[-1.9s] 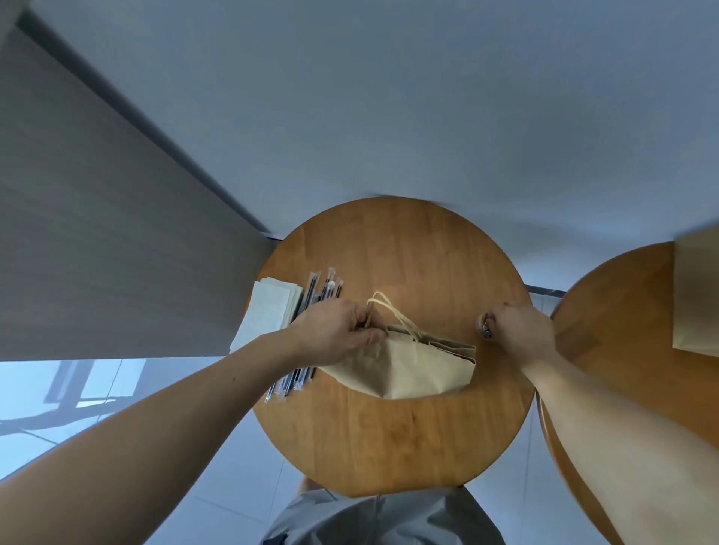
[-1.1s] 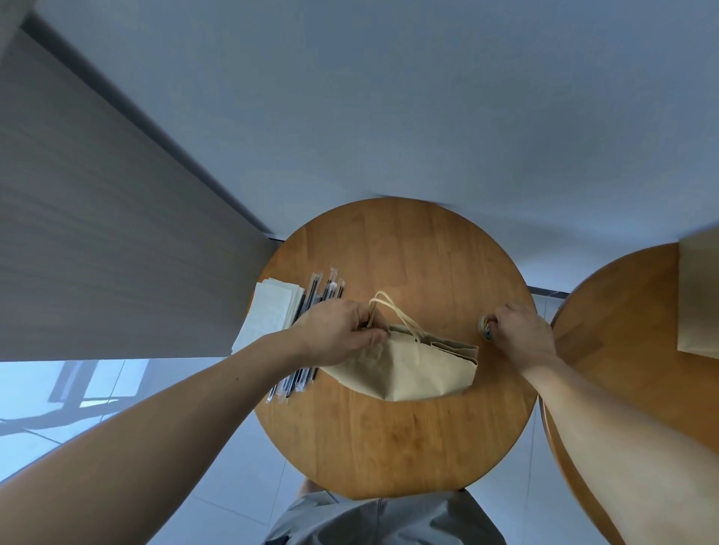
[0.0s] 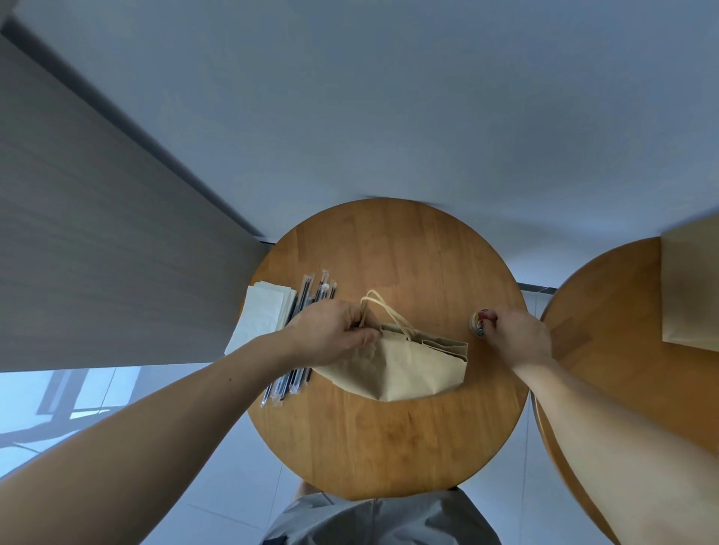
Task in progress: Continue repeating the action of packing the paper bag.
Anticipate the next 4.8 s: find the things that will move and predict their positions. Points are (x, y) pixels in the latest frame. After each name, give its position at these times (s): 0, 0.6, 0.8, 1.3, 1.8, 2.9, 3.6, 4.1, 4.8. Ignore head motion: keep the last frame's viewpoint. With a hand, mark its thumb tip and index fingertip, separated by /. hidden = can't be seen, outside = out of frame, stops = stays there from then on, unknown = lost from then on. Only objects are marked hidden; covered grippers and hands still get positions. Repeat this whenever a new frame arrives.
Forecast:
brown paper bag with handles: (395, 365) (392, 372) (379, 386) (358, 406) (358, 406) (369, 400) (371, 391) (349, 382) (365, 393)
small red paper clip: (486, 318) (459, 267) (417, 273) (382, 275) (383, 278) (396, 332) (412, 287) (401, 310) (389, 334)
left hand: (374, 329)/(377, 335) (372, 332)/(364, 343) (361, 337)/(377, 315) (369, 281)/(368, 298) (351, 288)/(366, 301) (370, 378)/(381, 337) (361, 365)/(365, 348) (368, 342)/(349, 344) (380, 344)/(357, 348)
right hand: (489, 316)/(490, 321) (454, 268)/(457, 266) (404, 279)/(410, 282) (377, 273)/(367, 287) (387, 275)/(377, 275) (396, 334)/(398, 339) (406, 301)/(399, 288) (342, 413)/(338, 416) (391, 330)/(388, 343)

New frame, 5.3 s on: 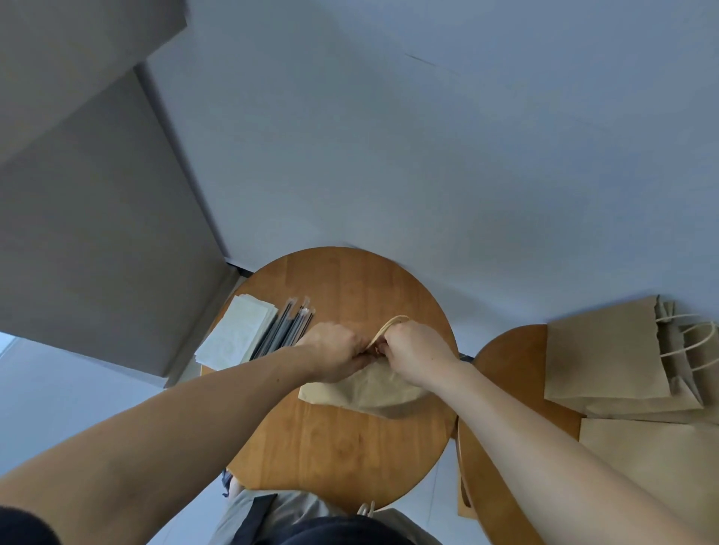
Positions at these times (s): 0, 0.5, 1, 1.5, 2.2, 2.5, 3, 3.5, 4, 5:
brown paper bag with handles: (366, 387) (366, 386) (364, 385) (365, 388) (368, 388) (359, 384) (306, 332) outside hidden hidden
small red paper clip: (376, 351) hidden hidden hidden (374, 367) (372, 359) (347, 271) (24, 8) hidden hidden
left hand: (373, 351)/(366, 353) (374, 348)/(365, 353) (370, 345)/(358, 354) (374, 348)/(362, 354) (325, 362)/(329, 355) (315, 342)/(315, 345) (262, 261)/(264, 274) outside unknown
right hand: (391, 343)/(394, 357) (389, 340)/(392, 353) (376, 350)/(388, 358) (376, 354)/(382, 356) (410, 388)/(414, 370) (416, 376)/(419, 369) (411, 299)/(416, 296) (316, 86)/(333, 102) unknown

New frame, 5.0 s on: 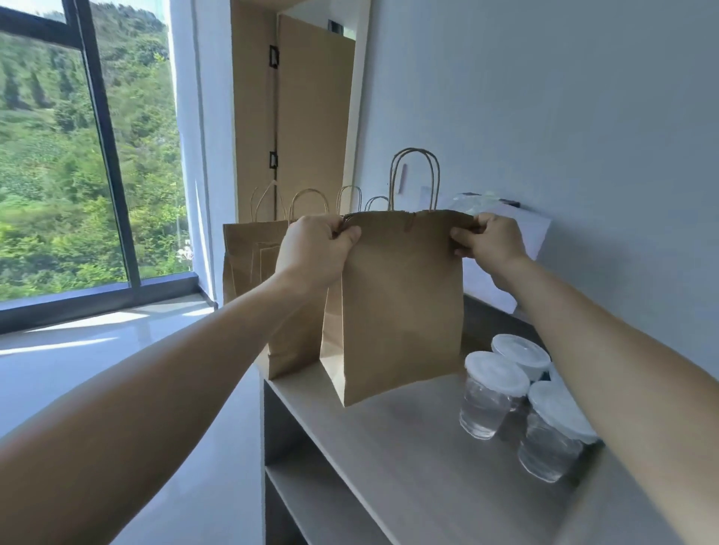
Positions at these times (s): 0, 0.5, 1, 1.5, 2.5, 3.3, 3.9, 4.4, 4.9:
small red paper clip: (409, 222) (415, 243) (422, 237) (423, 241) (439, 261) hidden hidden hidden hidden
left hand: (353, 228)/(338, 252) (380, 253)/(377, 268) (387, 248)/(386, 262) (390, 256)/(384, 254) (649, 426)/(612, 370) outside outside outside outside
right hand: (453, 233)/(454, 233) (437, 246)/(437, 252) (448, 235)/(439, 232) (445, 244)/(450, 230) outside unknown

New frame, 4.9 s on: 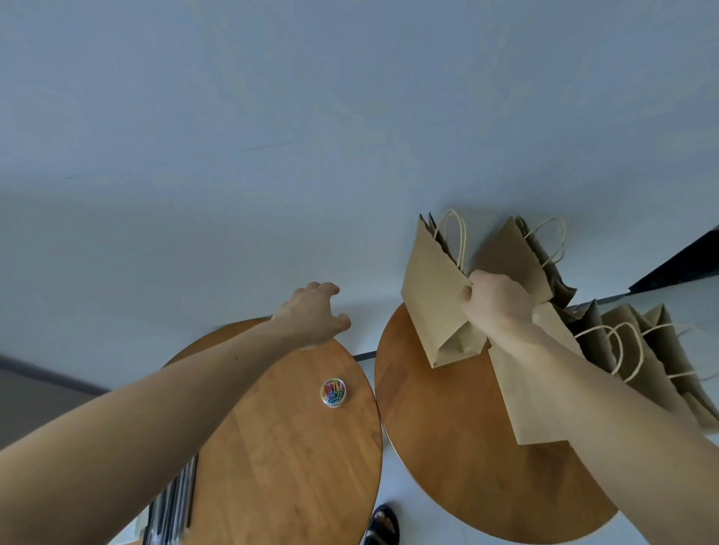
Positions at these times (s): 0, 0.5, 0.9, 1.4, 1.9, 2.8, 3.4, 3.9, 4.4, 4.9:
brown paper bag with handles: (440, 297) (244, 397) (187, 489) (194, 485) (217, 457) (154, 485) stops
left hand: (347, 314)/(336, 283) (227, 396)/(217, 354) (167, 503)/(168, 480) (198, 507)/(190, 464) (169, 473)/(167, 485) (170, 443)/(145, 393) outside outside outside outside
right hand: (468, 288)/(476, 296) (283, 379)/(292, 394) (217, 498)/(232, 509) (204, 484)/(233, 480) (260, 449)/(272, 445) (183, 487)/(229, 415) outside/(44, 319) outside outside outside

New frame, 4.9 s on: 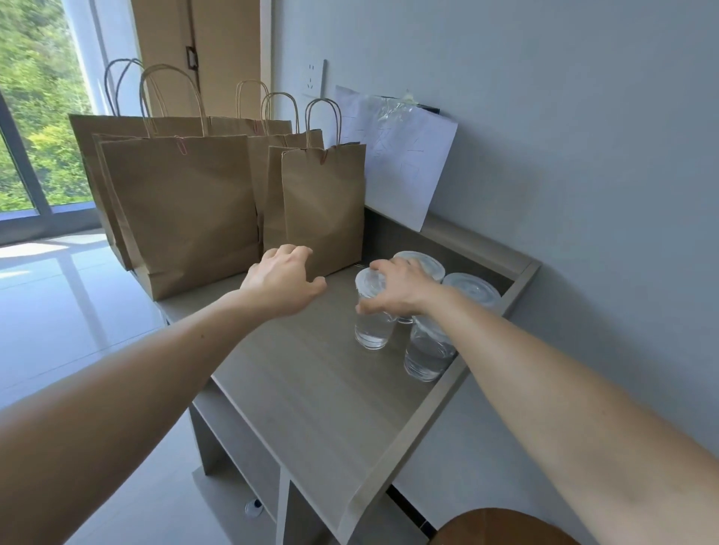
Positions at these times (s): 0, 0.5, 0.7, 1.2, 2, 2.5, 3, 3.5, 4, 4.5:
clear plastic cup with lid: (375, 309) (388, 272) (463, 234) outside outside outside outside outside outside outside
left hand: (322, 275)/(307, 247) (355, 256)/(339, 226) (404, 239)/(389, 208) (669, 373)/(646, 318) outside outside outside outside outside outside
right hand: (356, 309)/(373, 264) (375, 273)/(397, 220) (443, 231)/(482, 177) outside outside outside outside outside outside outside

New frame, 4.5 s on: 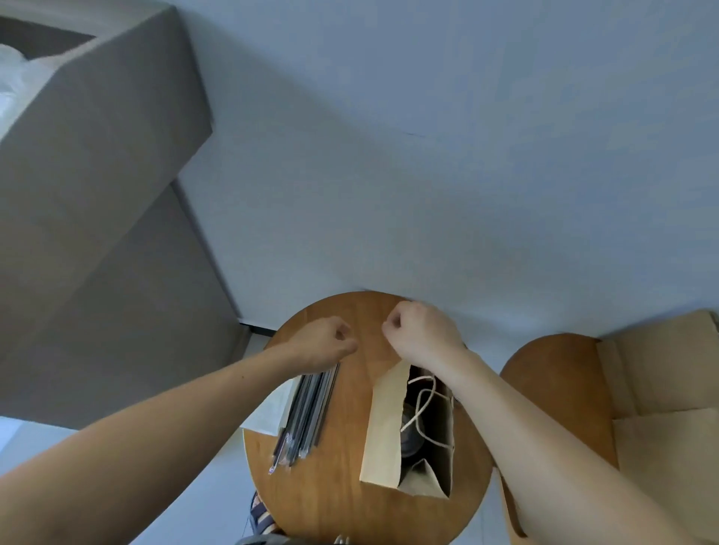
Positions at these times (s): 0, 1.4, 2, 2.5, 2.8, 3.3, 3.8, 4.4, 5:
white paper napkin: (271, 409) (271, 409) (273, 387) (270, 382) (277, 380) (274, 393) (277, 388) (326, 318) (412, 298)
wrapped black straw: hidden hidden hidden hidden hidden (324, 400) (319, 394) (337, 328) (411, 305)
left hand: (355, 340)/(350, 328) (246, 379)/(248, 375) (251, 381)/(252, 375) (260, 371)/(253, 360) (271, 370)/(272, 374) (271, 377)/(271, 382) (273, 372)/(273, 380) (332, 309)/(336, 307) (415, 298)/(418, 294)
right hand: (387, 318)/(388, 323) (284, 395)/(290, 406) (288, 383)/(298, 387) (277, 378)/(281, 371) (297, 373)/(300, 370) (318, 406)/(324, 421) (317, 399)/(322, 403) (330, 336)/(335, 337) (409, 314)/(415, 298)

